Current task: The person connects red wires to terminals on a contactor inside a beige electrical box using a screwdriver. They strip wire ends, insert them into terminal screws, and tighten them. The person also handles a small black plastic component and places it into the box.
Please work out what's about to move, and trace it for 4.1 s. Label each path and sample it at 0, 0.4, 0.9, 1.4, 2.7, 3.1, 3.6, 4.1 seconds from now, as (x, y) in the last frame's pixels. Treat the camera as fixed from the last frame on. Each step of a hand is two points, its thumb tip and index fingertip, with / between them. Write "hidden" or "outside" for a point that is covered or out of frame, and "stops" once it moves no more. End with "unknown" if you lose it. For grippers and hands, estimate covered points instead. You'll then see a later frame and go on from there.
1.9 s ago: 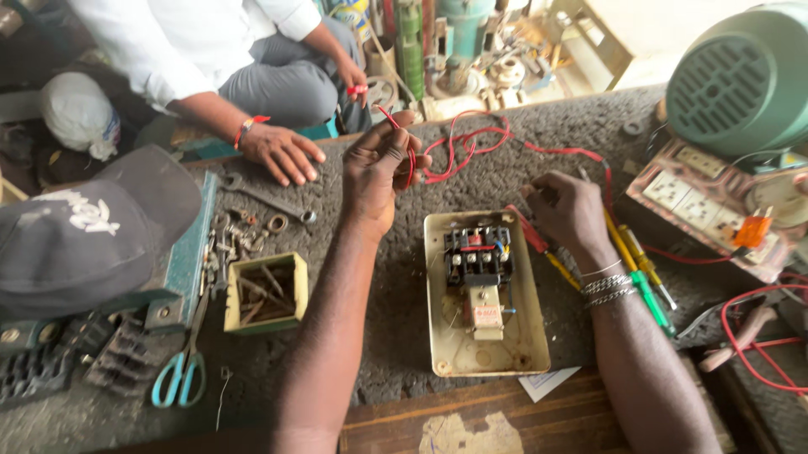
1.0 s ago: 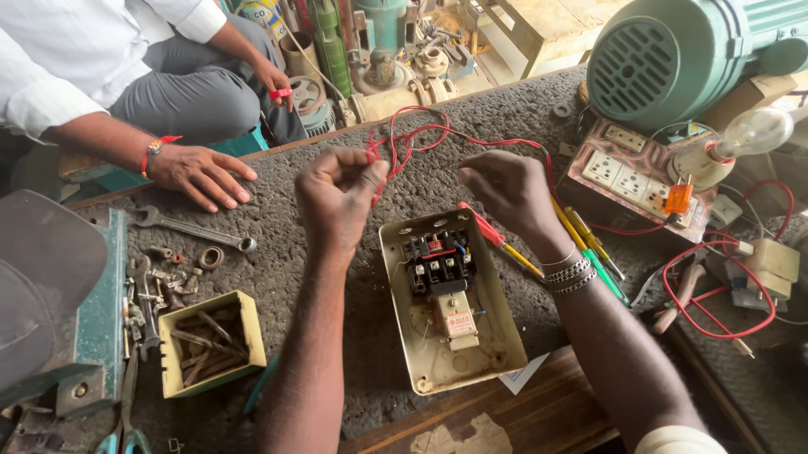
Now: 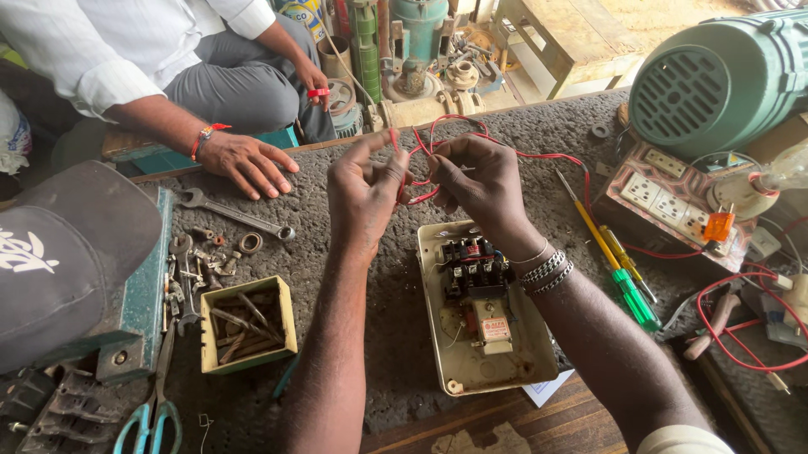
red test lead wire: (436, 141) (437, 144) (447, 143) (450, 144) (448, 143) (448, 143) (452, 144) (462, 148)
left hand: (406, 153)/(399, 135) (408, 172)/(411, 161) (421, 164)/(412, 156) (420, 168)/(416, 163) (423, 170)/(416, 168) (424, 168)/(415, 166) (422, 168)/(417, 170) (394, 166)/(386, 161)
right hand: (430, 156)/(432, 158) (427, 166)/(434, 172) (425, 178)/(435, 186) (422, 191)/(433, 194) (428, 187)/(441, 192) (427, 183)/(440, 191) (430, 186)/(437, 191) (733, 180)/(740, 182)

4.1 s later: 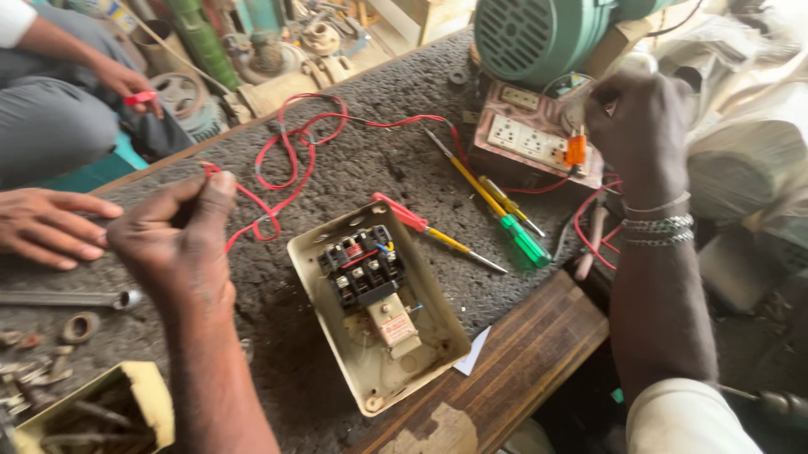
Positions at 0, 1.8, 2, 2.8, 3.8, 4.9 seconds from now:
red test lead wire: (303, 136) (297, 143) (294, 142) (284, 133) (303, 130) (296, 130)
left hand: (225, 179)/(214, 176) (253, 175)/(247, 179) (252, 176)/(246, 177) (255, 171)/(242, 169) (315, 226)/(312, 224) (309, 259)/(303, 257)
right hand: (572, 103)/(577, 102) (509, 57)/(518, 60) unknown

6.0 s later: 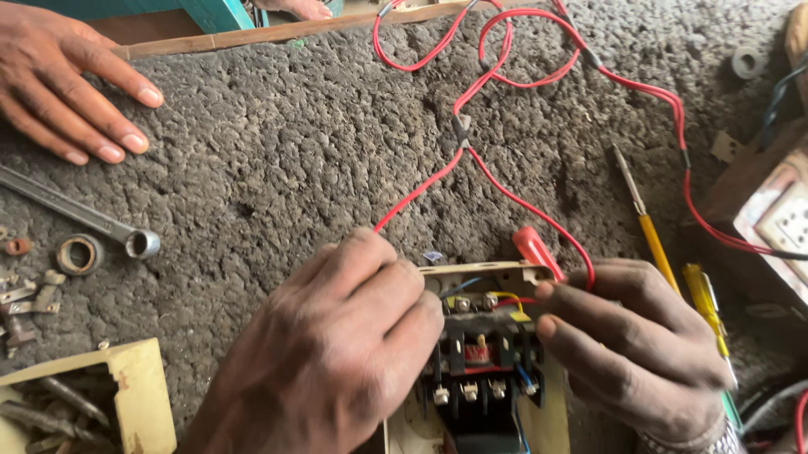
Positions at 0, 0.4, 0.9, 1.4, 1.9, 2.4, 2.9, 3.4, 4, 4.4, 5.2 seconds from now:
red test lead wire: (486, 82) (483, 109) (473, 168) (488, 192) (473, 169) stops
left hand: (416, 336)/(414, 320) (416, 281)/(405, 306) (410, 297)/(413, 301) (402, 305)/(418, 306) (411, 289)/(421, 302) (428, 321)/(459, 328) (429, 327)/(462, 340) (428, 327)/(458, 341) (434, 316)/(470, 318) (437, 324)/(475, 325) (430, 324)/(461, 338)
right hand: (546, 331)/(542, 308) (529, 348)/(519, 336) (528, 349)/(511, 337) (513, 358)/(510, 338) (519, 341)/(516, 332) (522, 348)/(511, 332) (525, 352)/(512, 332) (518, 357)/(512, 332) (518, 358)/(511, 334) (514, 348)/(510, 332) (517, 346)/(515, 332)

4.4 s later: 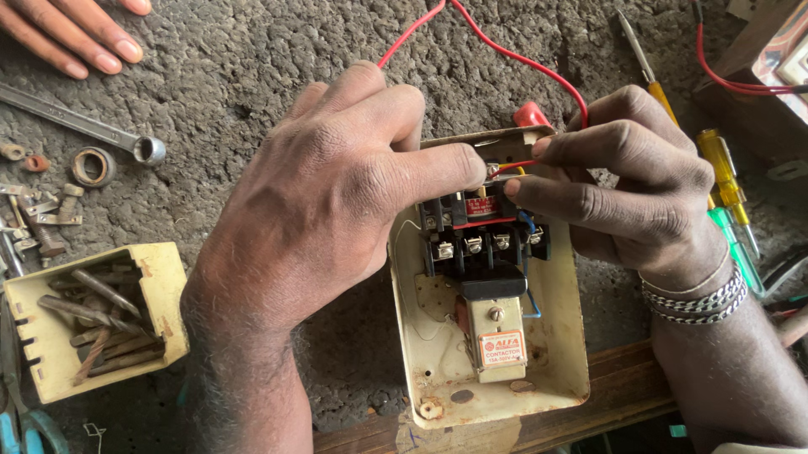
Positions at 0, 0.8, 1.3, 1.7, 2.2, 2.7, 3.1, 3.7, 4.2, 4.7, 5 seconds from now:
left hand: (435, 170)/(474, 173) (429, 177)/(462, 192) (433, 169)/(466, 181) (437, 181)/(461, 196) (432, 176)/(465, 187) (425, 174)/(467, 180) (438, 180)/(469, 187) (436, 175)/(464, 180) (439, 174)/(471, 172) (442, 179)/(467, 181) (436, 188)/(461, 196)
right hand: (519, 216)/(512, 188) (522, 212)/(517, 186) (516, 212)/(510, 186) (534, 210)/(521, 183) (521, 220)/(513, 189) (526, 213)/(521, 184) (521, 207)/(523, 182) (526, 207)/(519, 185) (516, 207)/(512, 185) (517, 193)/(516, 181) (514, 205)/(515, 186)

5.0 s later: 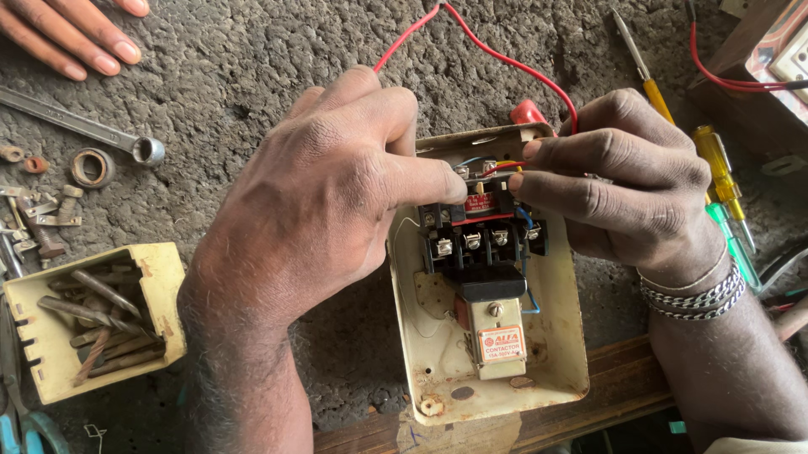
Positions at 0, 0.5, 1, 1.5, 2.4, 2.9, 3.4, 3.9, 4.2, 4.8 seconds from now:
left hand: (434, 185)/(459, 192) (430, 171)/(466, 179) (428, 174)/(462, 184) (433, 172)/(467, 178) (429, 172)/(466, 182) (427, 174)/(464, 184) (431, 171)/(464, 182) (431, 171)/(466, 170) (429, 171)/(466, 175) (426, 166)/(471, 168)
right hand: (511, 202)/(512, 182) (520, 200)/(509, 179) (517, 199)/(509, 181) (524, 188)/(508, 178) (519, 186)/(512, 177) (520, 187)/(506, 181) (520, 194)/(512, 178) (517, 191)/(504, 183) (514, 196)/(509, 181) (520, 192)/(503, 183)

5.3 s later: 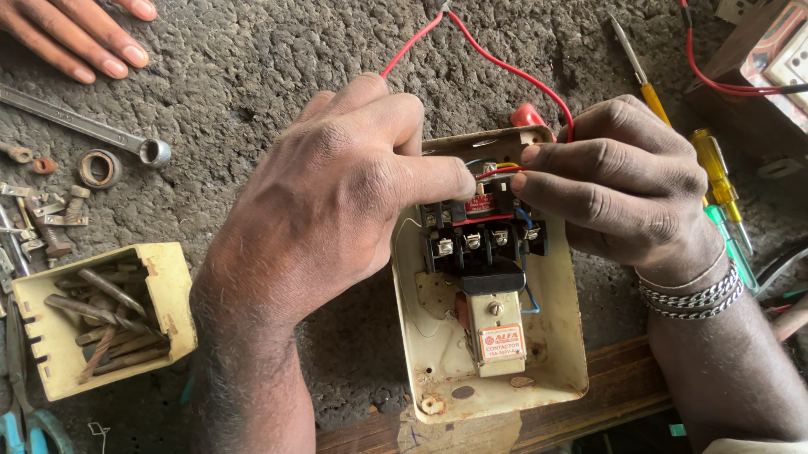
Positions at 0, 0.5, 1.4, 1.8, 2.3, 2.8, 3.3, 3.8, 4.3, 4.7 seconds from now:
red test lead wire: (447, 11) (444, 12) (444, 14) (444, 12) outside outside outside outside outside outside
long yellow screwdriver with green handle: (704, 202) (704, 202) (704, 202) (704, 202) (704, 202) (704, 202) (704, 202) (704, 202) (704, 202) (694, 148)
left hand: (429, 179)/(463, 190) (422, 160)/(477, 154) (424, 164)/(474, 154) (428, 169)/(463, 169) (414, 145)/(440, 129) (411, 72)/(408, 56) (462, 74)/(462, 57) (457, 42)/(474, 55) (368, 10)/(378, 5) (352, 10)/(360, 4)
right hand: (522, 196)/(514, 180) (521, 196)/(506, 183) (520, 196)/(517, 180) (519, 191)/(519, 177) (536, 145)/(544, 134) (614, 80)/(620, 59) (560, 60)/(602, 20) (489, 56)/(542, 1) (741, 93)/(758, 68) (679, 169)/(698, 150)

